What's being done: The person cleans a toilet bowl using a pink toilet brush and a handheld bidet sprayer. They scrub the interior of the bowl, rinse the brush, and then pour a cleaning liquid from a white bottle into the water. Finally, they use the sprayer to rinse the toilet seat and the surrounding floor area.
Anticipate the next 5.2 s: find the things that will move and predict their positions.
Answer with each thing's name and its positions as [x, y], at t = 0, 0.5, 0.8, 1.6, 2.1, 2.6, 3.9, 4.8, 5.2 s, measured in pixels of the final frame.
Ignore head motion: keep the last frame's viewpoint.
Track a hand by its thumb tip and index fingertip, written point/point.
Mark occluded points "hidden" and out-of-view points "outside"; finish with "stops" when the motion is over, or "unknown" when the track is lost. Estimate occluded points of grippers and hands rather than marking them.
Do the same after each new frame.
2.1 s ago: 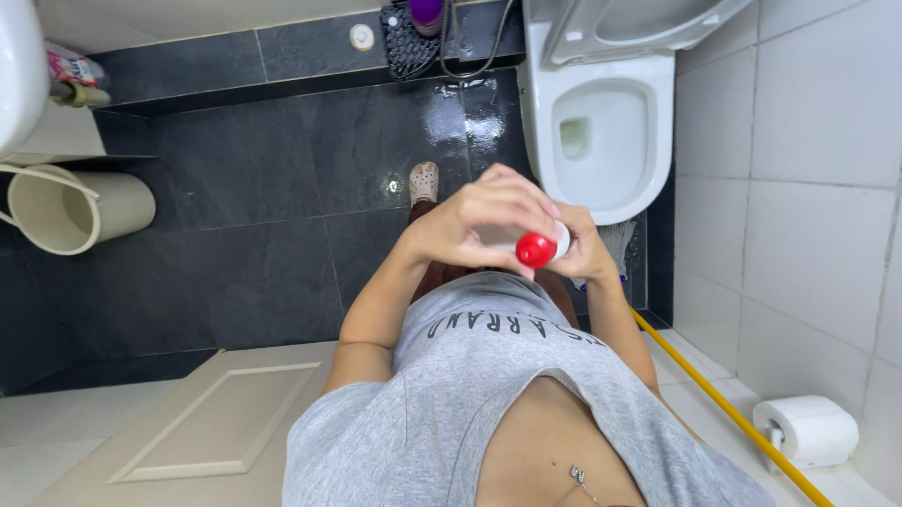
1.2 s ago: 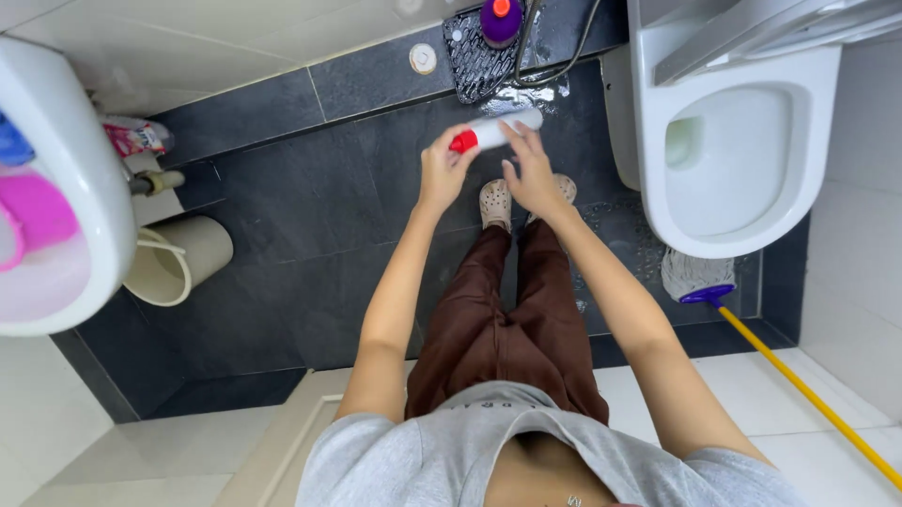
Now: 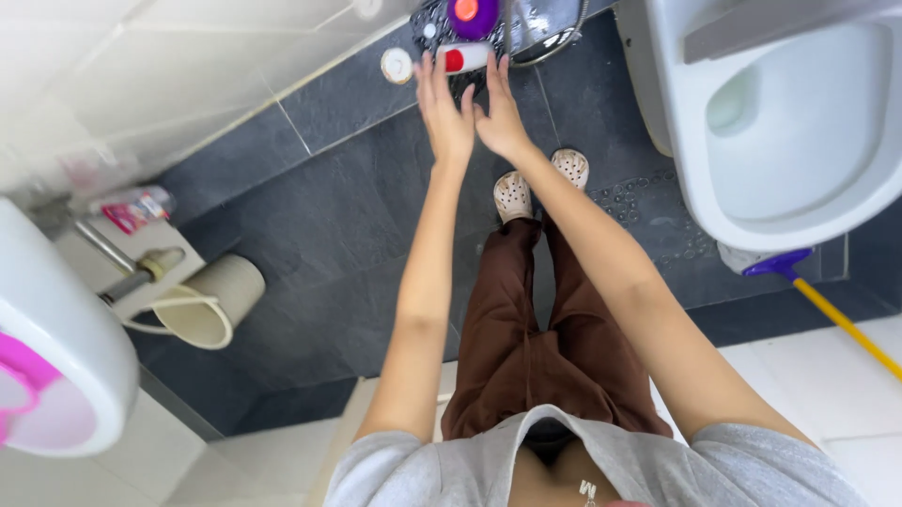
white bottle with red cap: [464, 58] [528, 61] stops
white toilet seat: [782, 25] [782, 25] [782, 25] [782, 25] [782, 25] [782, 25] [782, 25] outside [853, 9]
left hand: [466, 87]/[435, 53] [755, 135]/[773, 104] outside outside outside outside outside outside outside
right hand: [472, 107]/[491, 53] [732, 107]/[738, 81] outside unknown

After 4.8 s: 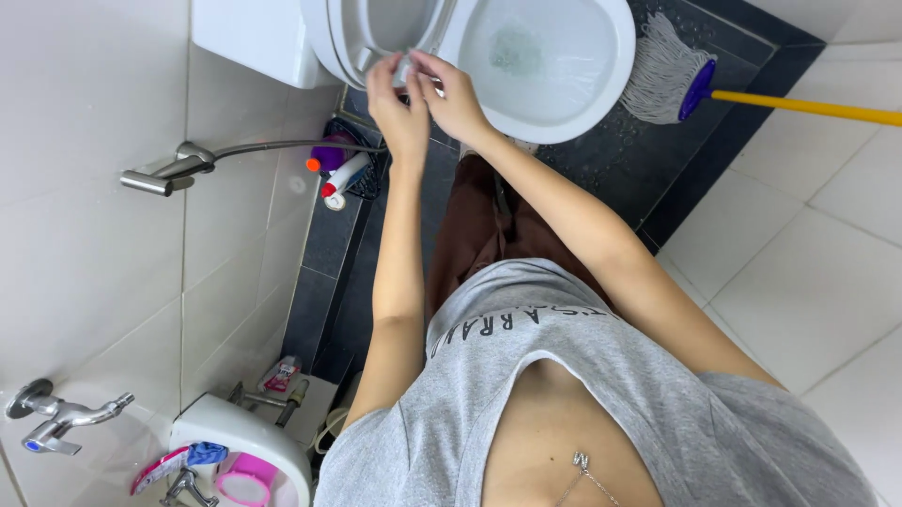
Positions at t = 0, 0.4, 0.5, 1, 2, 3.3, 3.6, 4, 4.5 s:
metal bidet sprayer with hose: [159, 179] [159, 179] [159, 179] [159, 179] hidden [269, 123] [261, 125] [258, 117] [353, 94]
white toilet seat: [395, 28] [400, 34] [400, 34] [540, 47] [587, 67] [592, 43] stops
left hand: [414, 73]/[407, 60] [384, 74]/[362, 44] [386, 74]/[365, 45] [537, 107]/[513, 54] [643, 132]/[633, 96] [299, 197]/[266, 192] [281, 200]/[256, 192] [285, 200]/[244, 194] [381, 146]/[343, 133]
right hand: [421, 77]/[413, 51] [381, 46]/[404, 1] [374, 47]/outside [548, 53]/[553, 18] [661, 112]/[675, 97] [244, 206]/[225, 167] [214, 200]/[232, 187] [211, 199]/[228, 194] [312, 183]/[328, 182]

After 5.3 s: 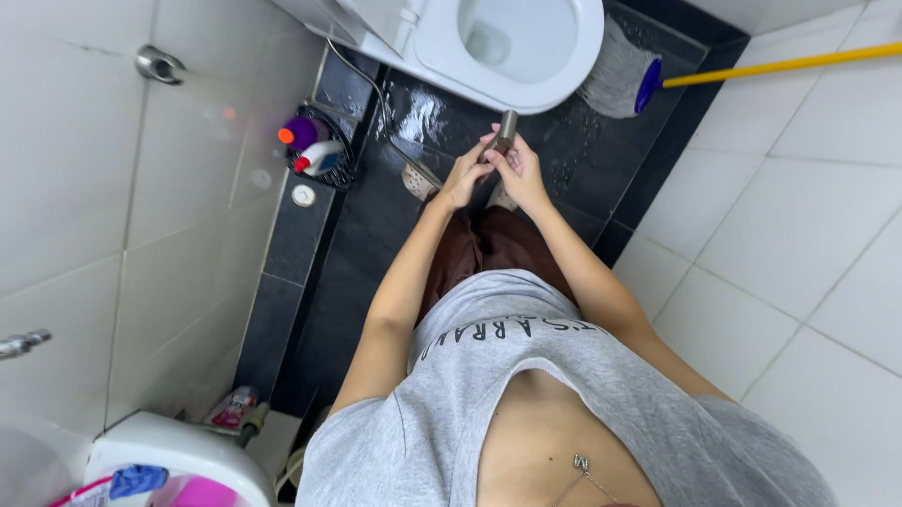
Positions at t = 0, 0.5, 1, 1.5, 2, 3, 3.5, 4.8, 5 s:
metal bidet sprayer with hose: [505, 137] [495, 146] [445, 124] [420, 112] [462, 107] [467, 170] [507, 154] [498, 151] [533, 130]
left hand: [489, 164]/[497, 142] [493, 165]/[502, 172] [450, 142]/[460, 146] [431, 132]/[441, 131] [462, 131]/[472, 143] [461, 180]/[462, 201] [501, 172]/[499, 174] [480, 167]/[485, 177] [507, 148]/[505, 155]
right hand: [489, 152]/[492, 125] [489, 162]/[486, 146] [441, 145]/[434, 131] [420, 134]/[410, 124] [454, 128]/[448, 110] [456, 180]/[450, 174] [500, 167]/[498, 152] [490, 168]/[491, 164] [516, 152]/[520, 155]

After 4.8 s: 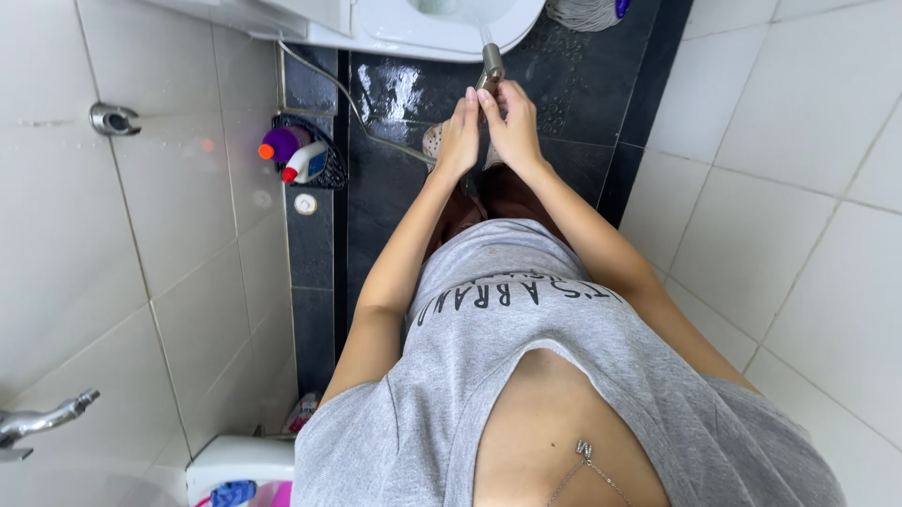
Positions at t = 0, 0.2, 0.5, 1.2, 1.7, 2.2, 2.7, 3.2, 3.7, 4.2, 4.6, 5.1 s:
metal bidet sprayer with hose: [490, 70] [527, 34] outside outside outside outside outside outside outside outside outside [473, 12]
left hand: [472, 93]/[480, 106] [499, 63]/[499, 72] [517, 21]/[518, 19] [468, 17]/[471, 21] [466, 11]/[469, 13] [447, 9]/[463, 10] [442, 8]/outside [431, 6]/outside [422, 2]/outside [391, 3]/outside outside [474, 47]/[495, 31]
right hand: [483, 92]/[484, 87] [510, 65]/[515, 68] [533, 36]/[533, 28] [486, 14]/[471, 36] [481, 28]/[468, 42] [459, 25]/[472, 28] [448, 32]/outside [427, 8]/outside outside outside [539, 1]/outside [473, 41]/[467, 31]

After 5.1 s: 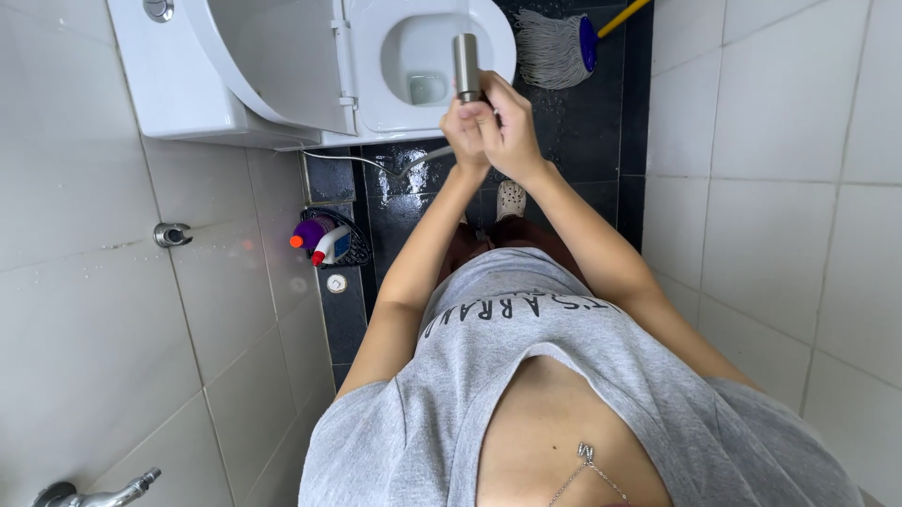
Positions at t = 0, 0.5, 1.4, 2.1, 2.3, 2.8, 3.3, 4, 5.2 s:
metal bidet sprayer with hose: [467, 75] [550, 21] [535, 60] [572, 66] [523, 85] [445, 126] [415, 121] [397, 88] [711, 44]
white toilet lid: [275, 56] [275, 56] [275, 56] [275, 56] [275, 56] [275, 56] [275, 56] [314, 46] [548, 78]
left hand: [471, 103]/[488, 88] [518, 51]/[526, 45] [518, 87]/[529, 83] [553, 99]/[559, 108] [511, 112]/[522, 126] [448, 153]/[465, 149] [368, 109]/[367, 100] [322, 37]/[280, 17] [633, 105]/[648, 90]
right hand: [469, 97]/[463, 89] [525, 53]/[519, 27] [525, 85]/[515, 71] [563, 93]/[556, 77] [521, 105]/[509, 94] [453, 145]/[444, 137] [429, 135]/[410, 133] [403, 108]/[389, 101] [719, 46]/[691, 58]

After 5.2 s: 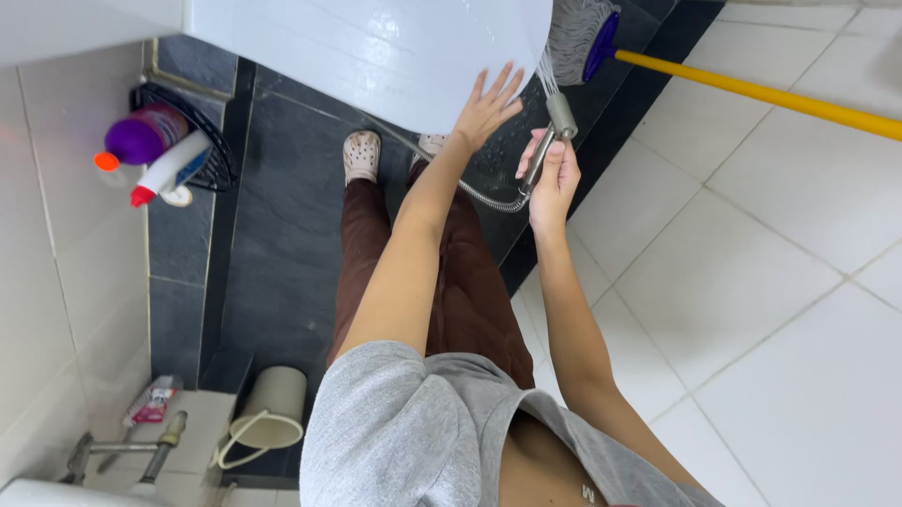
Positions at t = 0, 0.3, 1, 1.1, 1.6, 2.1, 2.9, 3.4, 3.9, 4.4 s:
metal bidet sprayer with hose: [554, 130] [512, 123] [275, 141] [259, 151] [252, 141] [247, 90] [88, 202] [70, 200] [126, 171] [114, 141]
white toilet lid: [395, 49] [411, 44] [372, 14] stops
left hand: [491, 111]/[510, 102] [476, 101]/[477, 76] [273, 155]/[309, 172] [262, 164]/[301, 178] [244, 161]/[289, 171] [239, 131]/[292, 132] [85, 224]/[185, 170] [119, 214]/[190, 198] [150, 209]/[201, 171] [95, 174]/[208, 154]
right hand: [558, 141]/[534, 132] [517, 139]/[494, 129] [274, 176]/[267, 158] [258, 184]/[253, 164] [237, 177]/[232, 157] [222, 150]/[217, 121] [46, 317]/[33, 225] [31, 274]/[33, 221] [109, 220]/[112, 195] [64, 247]/[45, 163]

